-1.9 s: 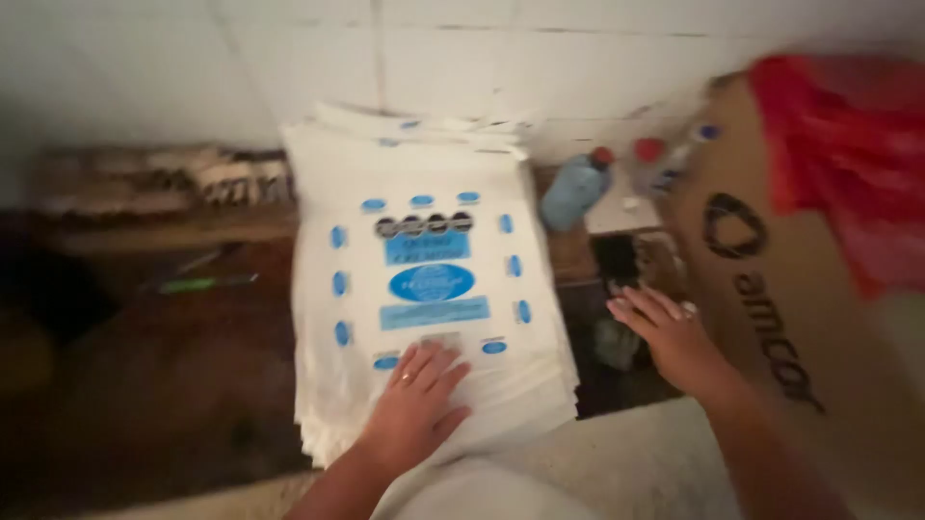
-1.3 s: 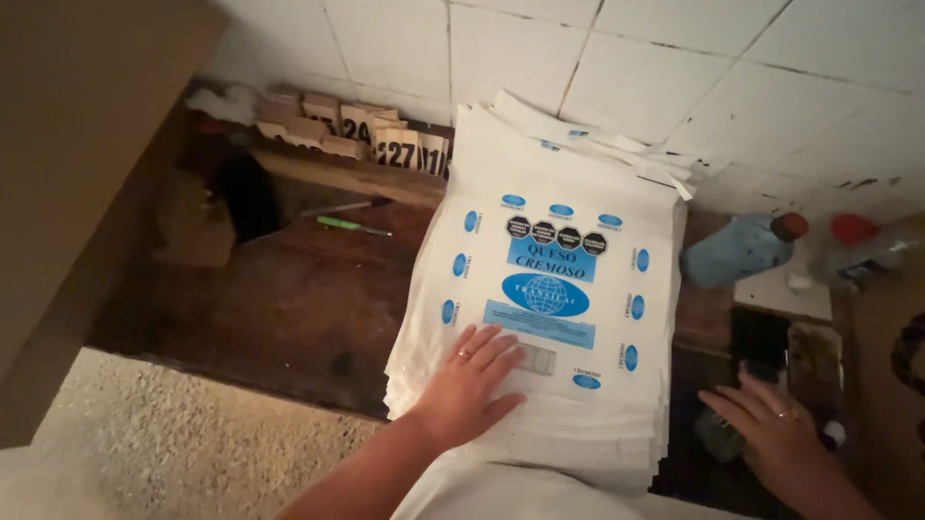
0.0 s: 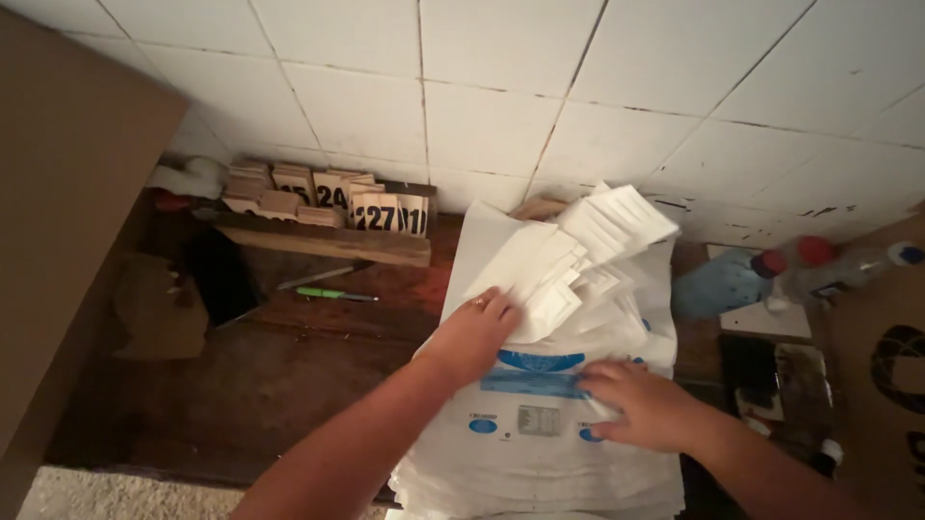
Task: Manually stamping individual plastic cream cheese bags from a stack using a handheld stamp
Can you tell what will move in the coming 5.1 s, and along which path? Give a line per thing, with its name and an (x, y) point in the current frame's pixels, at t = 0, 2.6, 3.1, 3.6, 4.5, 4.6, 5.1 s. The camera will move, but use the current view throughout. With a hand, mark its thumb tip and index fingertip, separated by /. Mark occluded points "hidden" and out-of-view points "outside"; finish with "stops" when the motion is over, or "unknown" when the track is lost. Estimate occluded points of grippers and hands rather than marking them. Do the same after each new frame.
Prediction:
stack of white printed cheese bags: (549, 335) (529, 336) (542, 327) (542, 328) (549, 338) stops
handheld metal date stamp: hidden (688, 436) (570, 473) (568, 475) (648, 503) (657, 512) outside
left hand: (487, 338)/(520, 315) (554, 423)/(554, 406) (558, 353)/(552, 316) (538, 286)/(511, 238) (594, 463)/(590, 434) (594, 467)/(593, 438) (595, 473)/(590, 451)
right hand: (591, 434)/(574, 389) (675, 490)/(671, 396) (595, 499)/(585, 436) (588, 502)/(582, 441) (618, 486)/(611, 432) (618, 493)/(610, 445) (621, 506)/(613, 461)

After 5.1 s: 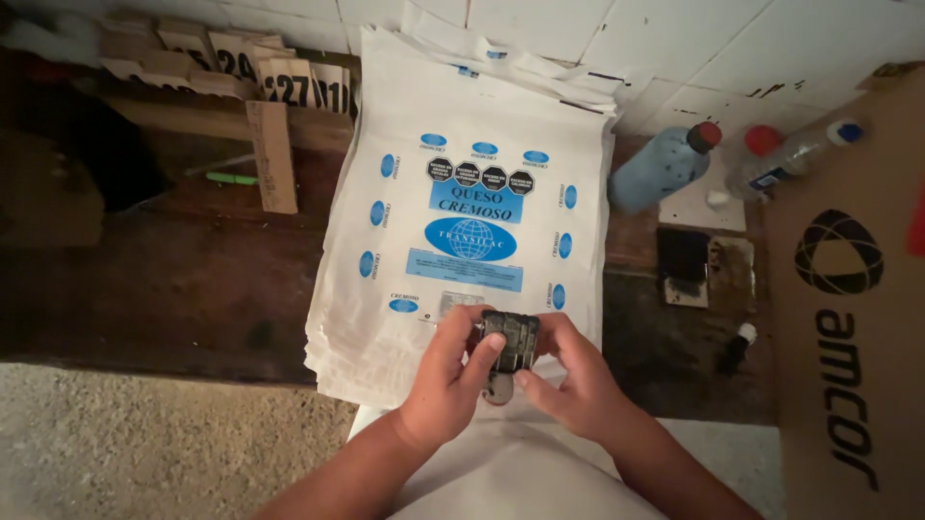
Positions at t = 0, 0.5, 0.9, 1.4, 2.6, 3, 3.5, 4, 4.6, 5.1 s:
handheld metal date stamp: (506, 347) (529, 353) (524, 350) (523, 356) (531, 361) (532, 361) (531, 360) (521, 356) (532, 359) (532, 362)
left hand: (494, 339)/(495, 323) (513, 362)/(521, 334) (512, 343)/(512, 327) (511, 343)/(510, 328) (517, 342)/(510, 336) (519, 345)/(512, 334) (519, 345)/(518, 332) (534, 356)/(513, 336) (507, 326)/(520, 341) (507, 331)/(520, 341)
right hand: (522, 372)/(521, 335) (539, 374)/(539, 340) (536, 377)/(539, 345) (539, 364)/(518, 349) (542, 372)/(529, 371) (543, 376)/(526, 363) (530, 391)/(536, 359) (529, 395)/(537, 371) (532, 388)/(543, 379) (528, 394)/(540, 375)

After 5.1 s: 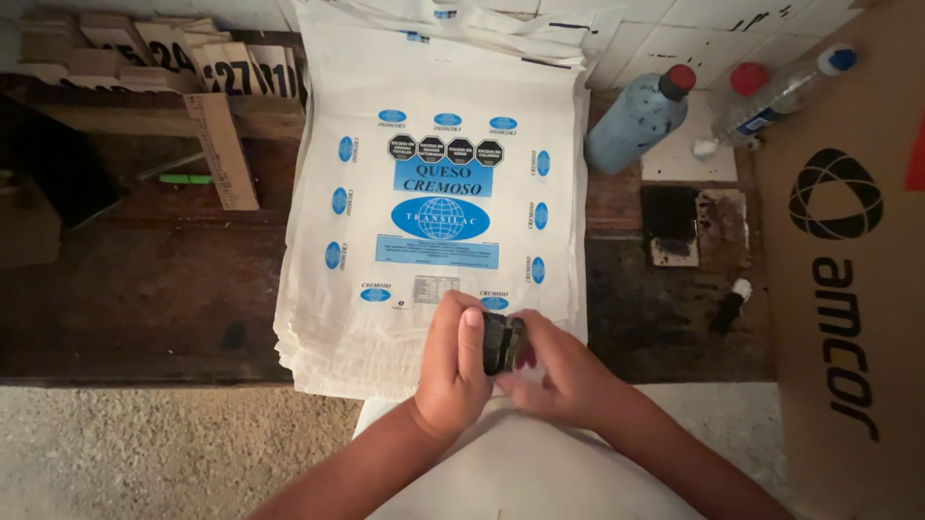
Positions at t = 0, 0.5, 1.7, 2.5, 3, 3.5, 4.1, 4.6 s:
handheld metal date stamp: (503, 344) (505, 344) (530, 325) (527, 332) (527, 334) (572, 365) (640, 324) (640, 324)
left hand: (468, 316)/(486, 324) (468, 314)/(487, 323) (501, 343)/(520, 318) (498, 346)/(515, 328) (497, 346)/(514, 325) (542, 368)/(556, 336) (515, 337)/(517, 297) (530, 279)/(531, 233)
right hand: (503, 376)/(516, 354) (504, 380)/(517, 353) (552, 347)/(543, 302) (546, 356)/(540, 304) (549, 358)/(543, 307) (561, 391)/(543, 326) (614, 289)/(662, 231) (622, 128)/(672, 86)

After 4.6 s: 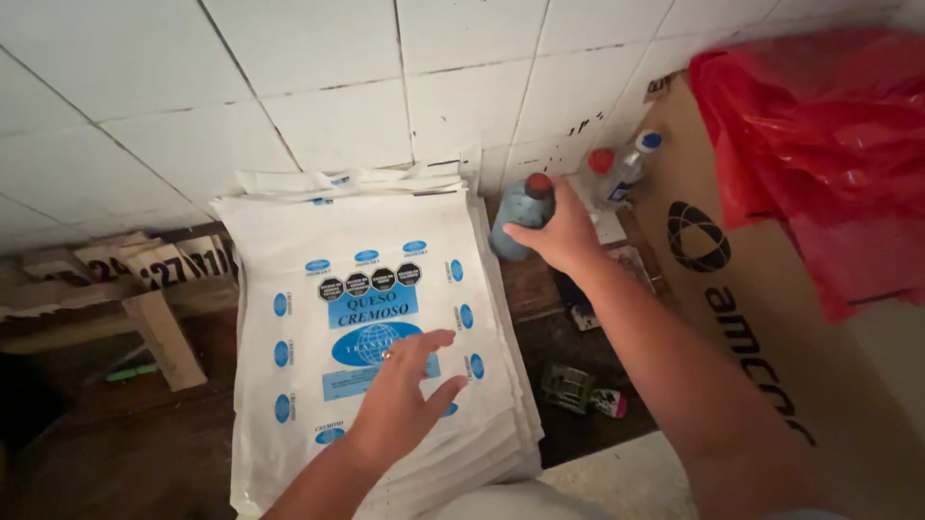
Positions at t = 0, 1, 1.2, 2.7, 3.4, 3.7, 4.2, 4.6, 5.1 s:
blue ink bottle: (520, 221) (527, 319) (534, 327) (537, 339) stops
red bottle cap with applicator stick: (538, 185) (583, 290) (597, 303) (634, 279) (707, 262) (702, 277) (698, 289) (733, 277) (728, 272)
left hand: (464, 382)/(454, 339) (540, 351)/(513, 277) (548, 361)/(518, 285) (554, 375)/(520, 304) stops
right hand: (508, 229)/(538, 187) (565, 294)/(571, 281) (585, 310)/(571, 280) (632, 300)/(613, 262) (710, 288)/(694, 251) (712, 306)/(686, 254) (710, 310)/(681, 263) (737, 309)/(709, 249) (734, 299)/(708, 245)

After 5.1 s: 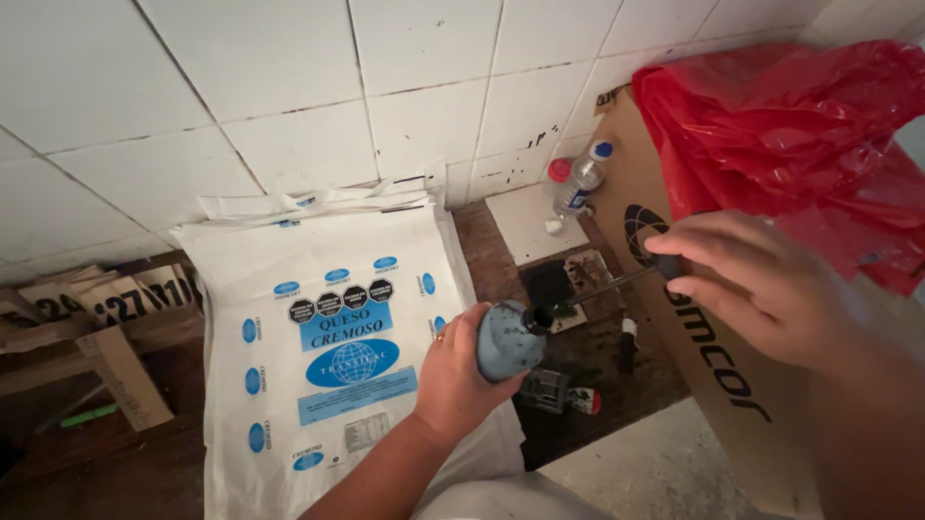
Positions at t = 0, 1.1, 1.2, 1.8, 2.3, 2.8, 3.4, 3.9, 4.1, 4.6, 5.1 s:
blue ink bottle: (507, 342) (507, 343) (507, 343) (507, 343) (507, 343) (505, 343) (506, 343) (471, 340) (456, 339) (462, 342) (467, 343)
red bottle cap with applicator stick: (669, 264) (673, 264) (684, 261) (686, 266) (686, 266) (672, 273) (674, 276) (679, 259) (646, 272) (608, 277) (618, 272)
left hand: (523, 375)/(487, 309) (524, 372)/(486, 307) (524, 373)/(486, 308) (522, 373)/(486, 310) (520, 377)/(485, 310) (519, 374)/(486, 310) (520, 374)/(487, 310) (497, 370)/(451, 310) (486, 370)/(427, 308) (493, 368)/(434, 306) (495, 373)/(439, 309)
right hand: (680, 290)/(653, 242) (682, 287)/(655, 241) (691, 286)/(664, 237) (690, 292)/(665, 241) (687, 290)/(664, 245) (668, 294)/(648, 251) (679, 294)/(660, 253) (677, 272)/(672, 243) (641, 282)/(639, 257) (606, 288)/(599, 265) (616, 284)/(608, 260)

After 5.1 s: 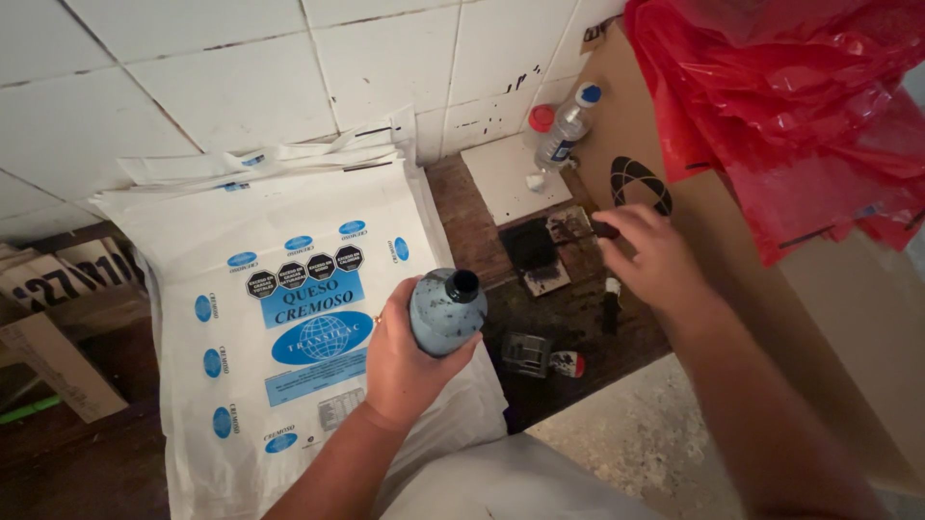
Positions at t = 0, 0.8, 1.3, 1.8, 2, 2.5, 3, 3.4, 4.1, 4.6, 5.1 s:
blue ink bottle: (445, 312) (449, 313) (451, 314) (463, 318) (467, 320) (476, 326) (487, 331) (489, 332) (492, 336) (491, 342) (519, 168)
red bottle cap with applicator stick: (604, 230) (598, 236) (596, 237) (679, 246) (642, 271) (523, 302) (528, 314) (535, 314) (534, 323) (522, 309) (542, 121)
left hand: (476, 341)/(413, 277) (480, 343)/(417, 276) (482, 345)/(421, 278) (483, 347)/(440, 286) (485, 349)/(442, 288) (491, 354)/(456, 292) (482, 360)/(469, 296) (484, 363)/(472, 296) (491, 368)/(476, 298) (502, 371)/(463, 299) (376, 419)/(362, 389)
right hand: (602, 243)/(594, 217) (596, 248)/(589, 226) (594, 245)/(585, 223) (666, 255)/(667, 220) (644, 286)/(634, 241) (535, 317)/(504, 292) (517, 298)/(565, 330) (531, 329)/(536, 311) (528, 350)/(522, 311) (493, 380)/(498, 297) (504, 165)/(547, 112)

